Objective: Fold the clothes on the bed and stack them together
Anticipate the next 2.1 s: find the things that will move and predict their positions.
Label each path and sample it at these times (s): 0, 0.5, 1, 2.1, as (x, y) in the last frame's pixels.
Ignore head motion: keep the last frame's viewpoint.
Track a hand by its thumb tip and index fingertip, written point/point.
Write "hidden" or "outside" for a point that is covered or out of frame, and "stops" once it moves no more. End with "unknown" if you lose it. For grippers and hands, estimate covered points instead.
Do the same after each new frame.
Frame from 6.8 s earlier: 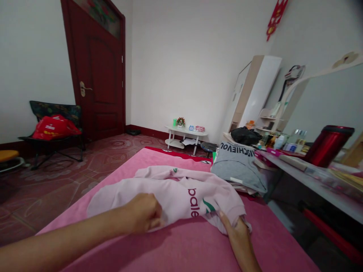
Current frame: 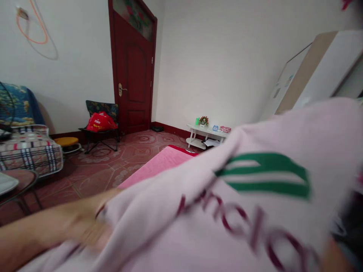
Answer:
pink sweatshirt with green logo: hidden (167, 194) (154, 189) (158, 184)
gray shirt with black lettering: hidden (285, 183) (285, 183) (275, 179)

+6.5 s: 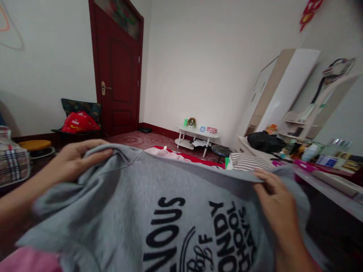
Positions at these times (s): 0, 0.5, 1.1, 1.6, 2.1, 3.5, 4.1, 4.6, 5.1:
gray shirt with black lettering: (176, 219) (180, 230) (141, 213) (136, 171) (124, 165) (133, 175) stops
striped shirt: (250, 162) (250, 162) (250, 162) (250, 162) (250, 162) (183, 224) (186, 249) (194, 216) (194, 258)
right hand: (254, 184)/(249, 175) (230, 238)/(224, 202) (208, 173)/(206, 172) (179, 203)/(180, 195) (181, 152)/(175, 151) (162, 271)/(154, 252) (212, 223)/(209, 208) (254, 196)/(251, 189) (227, 207)/(222, 199)

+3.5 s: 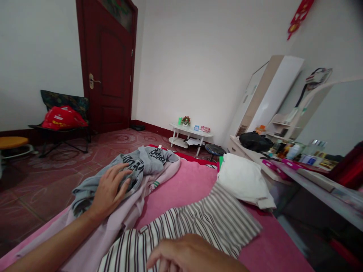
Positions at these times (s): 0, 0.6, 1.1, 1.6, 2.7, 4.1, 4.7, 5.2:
striped shirt: (187, 227) (185, 249) (195, 215) (195, 256) hidden (137, 163) (134, 165) (126, 169)
plain white long-sleeve shirt: (243, 178) (243, 178) (243, 178) (243, 178) (243, 178) (243, 178) (240, 176) (171, 231)
left hand: (131, 181)/(134, 173) (146, 263)/(166, 231) (152, 227)/(156, 220) (163, 245)/(175, 234) unknown
right hand: outside/(157, 256) (209, 221)/(206, 205) (251, 194)/(249, 188) (225, 205)/(220, 198) unknown

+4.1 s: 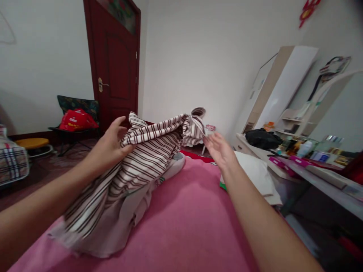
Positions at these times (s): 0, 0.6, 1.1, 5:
striped shirt: (145, 159) (142, 162) (132, 171) (132, 171)
plain white long-sleeve shirt: (255, 174) (244, 174) (175, 219) hidden
left hand: (140, 149)/(133, 129) (152, 175)/(151, 163) (151, 176)/(153, 167) unknown
right hand: (209, 139)/(212, 134) (258, 187)/(260, 188) (178, 223)/(178, 225) unknown

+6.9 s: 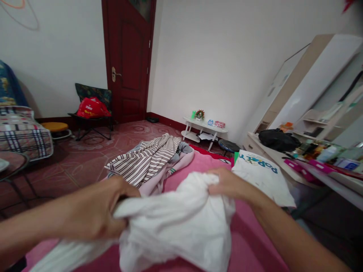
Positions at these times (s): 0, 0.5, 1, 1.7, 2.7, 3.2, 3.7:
plain white long-sleeve shirt: (176, 223) (163, 156) (161, 155) (159, 153) (156, 154) stops
white shirt with teal lettering: (264, 175) (264, 175) (264, 175) (261, 176) (230, 208) (202, 237) (255, 227)
left hand: (130, 204)/(133, 204) (158, 166)/(155, 152) (166, 211)/(178, 209) (171, 155)/(166, 148) (175, 162)/(174, 151) (195, 229)/(197, 214) outside/(181, 257)
right hand: (210, 185)/(204, 181) (227, 176)/(232, 169) (248, 194)/(253, 185) (256, 193)/(259, 186) unknown

